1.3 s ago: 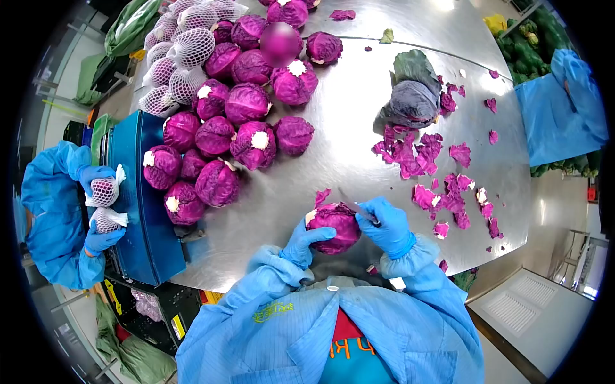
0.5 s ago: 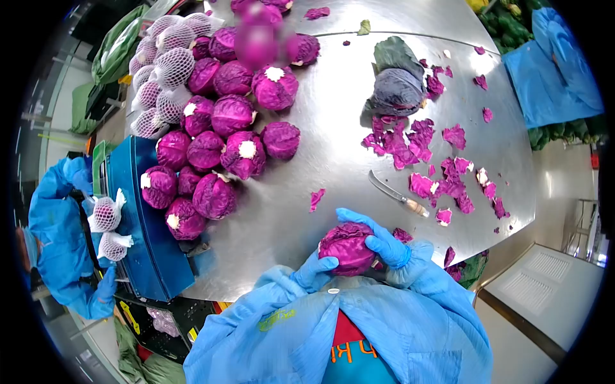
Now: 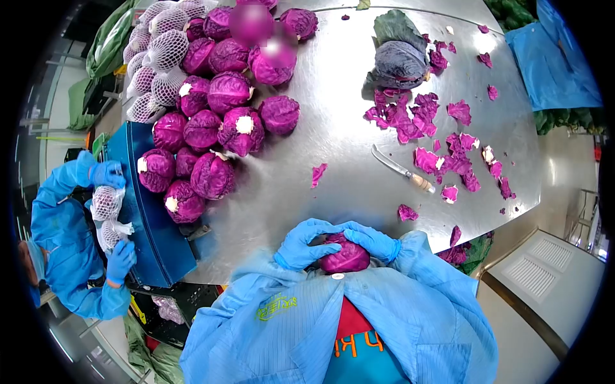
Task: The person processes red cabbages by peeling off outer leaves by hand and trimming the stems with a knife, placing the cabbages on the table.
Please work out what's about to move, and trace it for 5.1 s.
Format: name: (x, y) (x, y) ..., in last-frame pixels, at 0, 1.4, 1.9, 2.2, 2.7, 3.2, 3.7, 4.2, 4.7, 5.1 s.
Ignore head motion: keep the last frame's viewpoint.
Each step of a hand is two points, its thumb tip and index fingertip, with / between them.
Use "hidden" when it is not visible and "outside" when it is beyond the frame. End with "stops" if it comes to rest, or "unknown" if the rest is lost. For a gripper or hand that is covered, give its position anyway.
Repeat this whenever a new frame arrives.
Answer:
bright purple cabbage: (344, 253) (346, 255) (346, 209) (291, 175) (187, 75) (194, 68) stops
curved knife with wooden handle: (404, 171) (404, 171) (404, 171) (404, 171) (404, 171) (404, 171) (450, 157) (485, 146) (398, 193) (464, 152)
small grey-purple cabbage: (400, 64) (400, 64) (400, 64) (400, 64) (400, 64) (400, 64) (400, 64) (400, 64) (388, 65) (383, 77)
pile of purple leaf scraps: (403, 113) (403, 113) (403, 113) (403, 113) (403, 113) (403, 113) (408, 113) (461, 164) (460, 171) (465, 186)
large green outer leaf: (397, 27) (397, 27) (397, 27) (397, 27) (397, 27) (397, 27) (397, 27) (397, 27) (400, 32) (383, 43)
small purple leaf scrap: hidden (288, 228) (292, 198) stops
left hand: (336, 251)/(336, 231) (284, 231)/(284, 223) (313, 220)/(351, 211) (267, 190)/(278, 160) (202, 78)/(176, 70) (198, 72)/(165, 66) (391, 142)/(400, 99) (453, 186)/(459, 156) (398, 49)/(387, 34) (383, 77)/(381, 57)
right hand: (346, 233)/(333, 231) (355, 230)/(337, 231) (373, 201)/(359, 177) (348, 212)/(356, 175) (400, 303)/(401, 302) (423, 223)/(419, 212) (457, 162)/(465, 149) (475, 158)/(481, 145) (389, 200)/(384, 177) (475, 147)/(479, 143)

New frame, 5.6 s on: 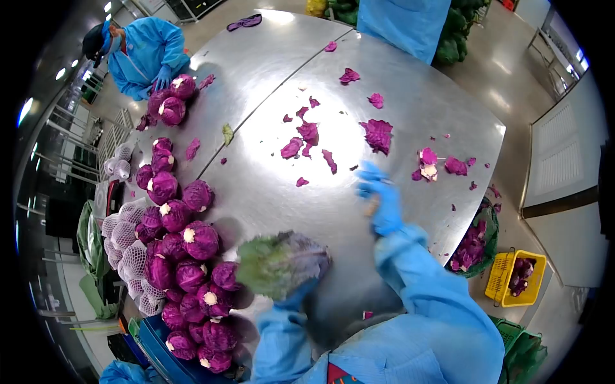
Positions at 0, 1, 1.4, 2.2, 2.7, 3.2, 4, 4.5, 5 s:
curved knife with wooden handle: (375, 197) (454, 181) (402, 299) (305, 266) (343, 253) (319, 269) (459, 244) (354, 304) hidden
small grey-purple cabbage: (296, 261) (321, 283) (323, 283) (314, 269) (330, 295) (331, 288) (322, 300) (327, 300) (329, 299)
small bunch of purple leaf scraps: (307, 136) (464, 194) hidden hidden hidden hidden hidden hidden hidden
large green outer leaf: (266, 266) (321, 278) (341, 286) (333, 227) (358, 215) (355, 226) (481, 228) (479, 264) (479, 264)
left hand: (276, 230)/(268, 218) (314, 272)/(311, 262) (316, 281)/(313, 270) (333, 279)/(321, 270) (347, 305)/(326, 291) (359, 312)/(319, 285) (335, 317)/(299, 298) (342, 319)/(297, 296) (340, 319)/(303, 291)
right hand: (373, 181)/(367, 167) (457, 171)/(458, 165) (389, 309)/(381, 301) (321, 268)/(306, 258) (345, 241)/(339, 227) (328, 283)/(324, 268) (458, 247)/(462, 237) (354, 312)/(350, 301) (357, 304)/(359, 296)

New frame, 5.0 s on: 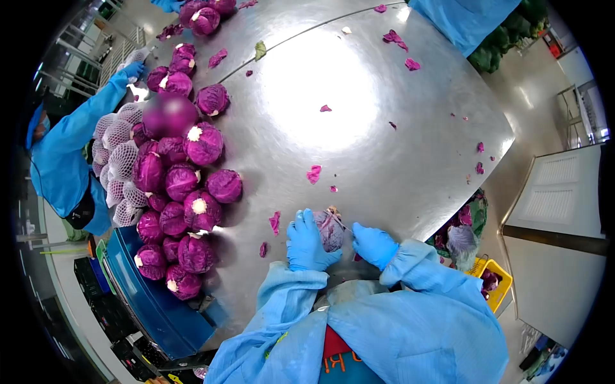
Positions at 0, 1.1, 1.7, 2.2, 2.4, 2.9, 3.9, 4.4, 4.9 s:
curved knife with wooden handle: hidden (386, 208) (470, 273) (478, 222) (458, 210) (447, 210) (408, 217) (310, 209) (432, 215)
small grey-purple cabbage: (326, 230) (255, 278) (247, 270) (247, 270) (247, 270) (247, 270) (249, 271) (254, 259) (306, 224)
large green outer leaf: (462, 246) (462, 246) (462, 246) (458, 226) hidden hidden hidden hidden hidden
grey-purple leaf with stem stub: hidden (325, 206) (333, 199) (470, 221) hidden hidden hidden hidden hidden
left hand: (336, 251)/(306, 212) (265, 273)/(229, 261) (339, 206)/(326, 171) (472, 227)/(476, 219) (449, 227)/(448, 203) (428, 210)/(425, 198) (258, 260)/(238, 249) (261, 274)/(227, 264) (327, 244)/(283, 227)
right hand: (354, 241)/(357, 234) (378, 224)/(376, 212) (462, 269)/(469, 269) (469, 225)/(471, 220) (453, 212)/(454, 212) (445, 209)/(447, 214) (398, 216)/(394, 204) (297, 207)/(294, 192) (425, 214)/(421, 204)

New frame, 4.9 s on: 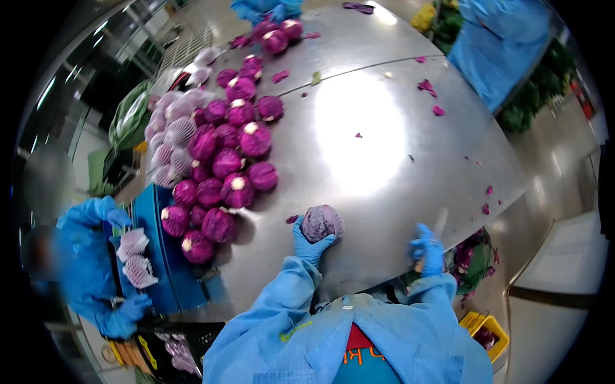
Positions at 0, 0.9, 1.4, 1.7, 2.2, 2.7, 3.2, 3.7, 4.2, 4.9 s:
curved knife with wooden handle: (432, 238) (389, 237) (356, 224) (287, 215) (428, 248) (395, 231) (358, 213) (372, 205) (369, 207) (364, 212)
small grey-purple cabbage: (322, 225) (358, 242) (340, 264) (287, 270) (308, 247) (341, 220) (341, 225) (343, 229) (340, 229) (358, 225)
small purple leaf scrap: (292, 219) (292, 219) (292, 219) (279, 224) hidden hidden hidden hidden hidden hidden
left hand: (335, 237)/(302, 217) (368, 253)/(354, 218) (334, 277)/(330, 246) (285, 280)/(272, 256) (315, 251)/(300, 238) (365, 229)/(326, 211) (366, 231)/(340, 209) (359, 245)/(337, 208) (343, 242)/(330, 201) (376, 234)/(358, 211)
right hand: (426, 235)/(424, 228) (385, 233)/(379, 244) (346, 230)/(341, 225) (277, 216)/(276, 207) (416, 243)/(420, 232) (377, 225)/(377, 218) (361, 219)/(360, 206) (373, 207)/(375, 205) (435, 220)/(443, 212) (368, 220)/(374, 204)

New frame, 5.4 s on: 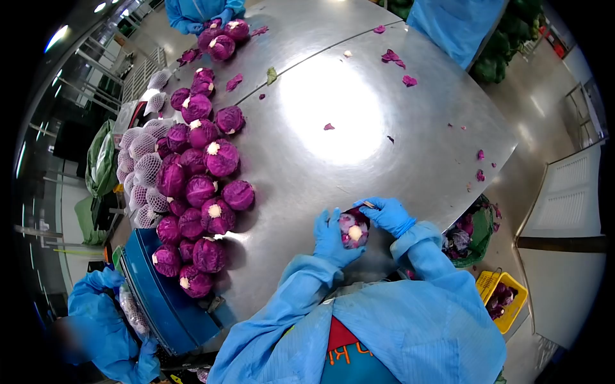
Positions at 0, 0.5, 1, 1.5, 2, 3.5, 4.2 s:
curved knife with wooden handle: (365, 204) (363, 207) (360, 209) (357, 211) (379, 191) (361, 209) hidden
small grey-purple cabbage: (351, 231) (329, 229) (346, 226) (351, 223) (348, 233) (345, 225) (329, 242)
broad purple cabbage leaf: (357, 213) (444, 237) hidden hidden hidden hidden hidden
left hand: (362, 247)/(337, 212) (347, 247)/(311, 218) (357, 242)/(333, 206) (367, 235)/(336, 206) (358, 246)/(337, 212) (357, 240)/(331, 205) (322, 246)/(319, 225)
right hand: (362, 209)/(359, 204) (464, 217)/(472, 211) (362, 231)/(366, 214) (359, 218)/(363, 204) (377, 198)/(379, 200) (356, 213)/(354, 206) (389, 213)/(393, 201)

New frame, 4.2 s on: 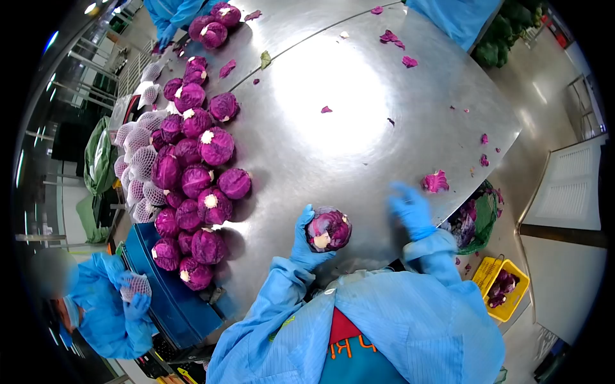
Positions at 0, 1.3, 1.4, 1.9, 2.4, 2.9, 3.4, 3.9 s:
curved knife with wooden handle: hidden hidden (348, 203) (367, 183) (363, 195) (358, 208) (353, 224) (349, 219)
small grey-purple cabbage: (329, 229) (324, 232) (324, 232) (329, 235) (322, 244) (323, 224) (331, 226) (334, 221)
cupped purple cabbage leaf: hidden (400, 186) (400, 186) (404, 183) (458, 183) (458, 183) hidden hidden
dark magenta cabbage leaf: hidden hidden hidden (348, 202) (340, 210) (416, 195) hidden hidden
left hand: (321, 234)/(318, 212) (328, 232)/(313, 213) (327, 232)/(312, 213) (336, 244)/(316, 211) (325, 259)/(313, 220) (310, 215)/(297, 213) (349, 237)/(318, 204) (349, 231)/(320, 207)
right hand: (391, 199)/(395, 186) (366, 206)/(366, 193) (341, 220)/(341, 207) (367, 181)/(371, 182) (354, 213)/(347, 200) (426, 199)/(424, 186) (358, 228)/(362, 234) (346, 220)/(356, 231)

